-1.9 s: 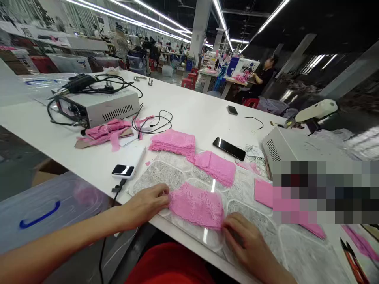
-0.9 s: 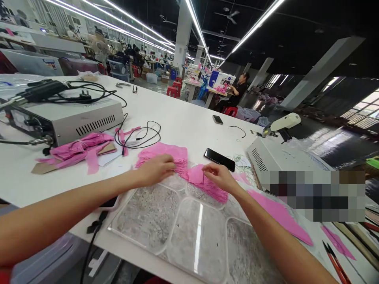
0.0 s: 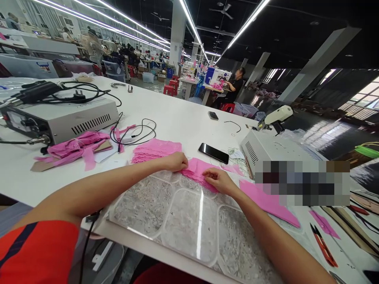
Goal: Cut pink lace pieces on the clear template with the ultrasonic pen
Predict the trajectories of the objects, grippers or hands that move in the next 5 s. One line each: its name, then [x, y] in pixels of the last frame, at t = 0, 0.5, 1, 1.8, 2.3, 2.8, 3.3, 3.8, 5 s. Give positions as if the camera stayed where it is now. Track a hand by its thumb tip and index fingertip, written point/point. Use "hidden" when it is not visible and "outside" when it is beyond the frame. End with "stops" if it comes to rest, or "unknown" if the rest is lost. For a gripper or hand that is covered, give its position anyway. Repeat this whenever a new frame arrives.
sheer pink lace piece: [201, 171] [195, 168] [197, 174] [183, 209] stops
sheer pink lace piece: hidden hidden hidden [198, 169] [199, 170] [200, 173] [208, 165] [249, 224] [260, 251]
plain pink mesh piece: [268, 203] [268, 203] [268, 203] [268, 203] [268, 203] [268, 203] [268, 203] [268, 203] [263, 193]
left hand: [190, 170]/[191, 165] [192, 168]/[191, 164] [174, 174]/[174, 179] [183, 169]/[182, 175] [184, 167]/[184, 170] [188, 173]/[189, 175] [207, 176]/[197, 169] [225, 218]/[223, 218] [253, 195]/[250, 189]
right hand: [206, 178]/[203, 177] [191, 170]/[193, 166] [212, 188]/[206, 184] [197, 175]/[194, 174] [190, 167]/[188, 172] [194, 162]/[194, 166] [213, 153]/[212, 156] [289, 227]/[285, 232] [275, 199]/[269, 198]

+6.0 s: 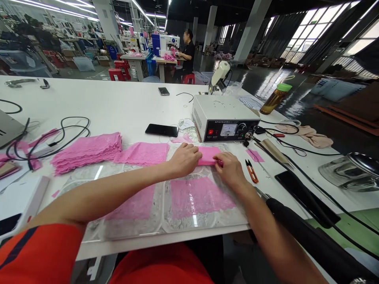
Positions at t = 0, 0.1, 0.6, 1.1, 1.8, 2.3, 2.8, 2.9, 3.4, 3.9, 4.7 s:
plain pink mesh piece: [207, 158] [206, 166] [202, 194] [202, 192] [200, 196] [201, 199] [203, 202] stops
plain pink mesh piece: [208, 156] [207, 164] [202, 191] [201, 190] [194, 194] [194, 193] [179, 199] [157, 198] [113, 207] [110, 206] [109, 199]
left hand: [197, 158]/[197, 161] [193, 169]/[193, 174] [186, 202]/[183, 209] [188, 204]/[186, 210] [182, 208]/[180, 212] unknown
right hand: [217, 161]/[212, 161] [219, 170]/[213, 169] [226, 202]/[219, 205] [218, 203]/[215, 199] [219, 212]/[215, 207] [217, 197]/[211, 196] [200, 175]/[192, 174] [175, 175]/[167, 176] [150, 181]/[149, 183] [161, 182]/[161, 187] [191, 180]/[190, 182]

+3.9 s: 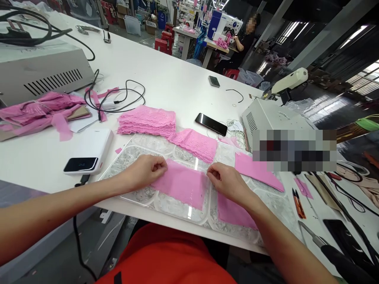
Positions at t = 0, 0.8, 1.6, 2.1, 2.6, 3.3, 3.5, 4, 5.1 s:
sheer pink lace piece: [236, 212] [236, 212] [242, 204] [244, 204] [245, 205] [241, 206] stops
plain pink mesh piece: [236, 211] [236, 211] [240, 202] [242, 203] stops
black ultrasonic pen: [343, 266] [343, 266] [343, 266] [343, 266] [343, 266] [343, 266] [343, 266] outside outside
left hand: [165, 170]/[163, 176] [184, 184]/[190, 184] [233, 210]/[249, 207] [235, 214]/[253, 211] [235, 214]/[255, 212] [253, 219]/[266, 217] [262, 221]/[273, 223] [261, 218]/[269, 220] [260, 220]/[269, 221]
right hand: [211, 174]/[210, 179] [247, 186]/[244, 187] [288, 226]/[283, 222] [289, 227]/[282, 225] [289, 227]/[282, 226] [304, 246]/[300, 237] [320, 263]/[323, 257] outside outside

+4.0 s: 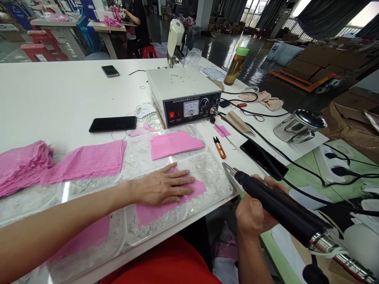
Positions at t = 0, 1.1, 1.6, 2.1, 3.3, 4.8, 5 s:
black ultrasonic pen: [278, 205] [298, 207] [290, 207] [233, 215] [180, 240] [139, 255] [122, 258]
metal tweezers: hidden hidden hidden hidden [181, 221] [138, 240] [119, 243]
left hand: [181, 200]/[194, 191] [181, 201]/[194, 192] [180, 203]/[194, 192] [143, 220]/[159, 209] [147, 219]/[160, 208] [80, 261]/[105, 242] [73, 275]/[102, 248]
right hand: [256, 195]/[276, 182] [280, 200]/[266, 188] [285, 206]/[274, 192] [249, 222]/[230, 200] [180, 235]/[167, 217] [147, 252]/[138, 233] [130, 256]/[121, 236]

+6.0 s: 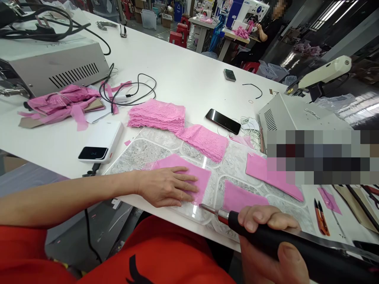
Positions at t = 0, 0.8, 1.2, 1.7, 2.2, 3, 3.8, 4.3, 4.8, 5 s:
black ultrasonic pen: [293, 247] [297, 251] [294, 250] [294, 250] [257, 229] [208, 200] [261, 217] [291, 241] [223, 198] [196, 189]
metal tweezers: [323, 241] [327, 243] [325, 243] [324, 244] [275, 215] [216, 179] [278, 204] [313, 226] [234, 182] [202, 169]
left hand: [181, 206]/[196, 205] [162, 192]/[177, 192] [162, 193]/[177, 191] [162, 193]/[175, 190] [143, 170]/[162, 175] [137, 166]/[157, 170] [142, 166]/[165, 173] [143, 163]/[169, 170] [136, 164]/[160, 169] [135, 166]/[158, 169]

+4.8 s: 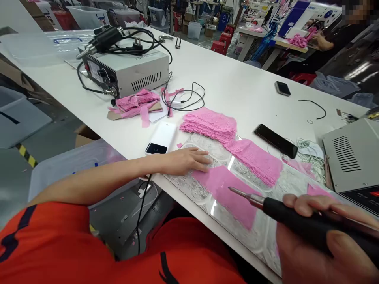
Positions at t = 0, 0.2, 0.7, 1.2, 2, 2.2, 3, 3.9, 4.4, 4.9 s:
black ultrasonic pen: [326, 237] [296, 217] [269, 197] [267, 195] [323, 190] [318, 189] [309, 184] outside outside outside
metal tweezers: [351, 224] [308, 197] [277, 179] [275, 178] [337, 177] [332, 175] [325, 172] outside outside outside
left hand: [187, 165]/[208, 174] [185, 166]/[206, 174] [180, 167]/[203, 173] [179, 167]/[202, 173] [210, 180]/[220, 178] [210, 180]/[220, 178] [211, 179]/[220, 178] [237, 200]/[245, 195] stops
right hand: [315, 224]/[322, 209] [272, 199]/[278, 186] [242, 182]/[246, 173] [236, 180]/[240, 175] [290, 173]/[298, 167] [288, 171]/[295, 165] [279, 168]/[285, 167] outside outside [370, 228]/outside

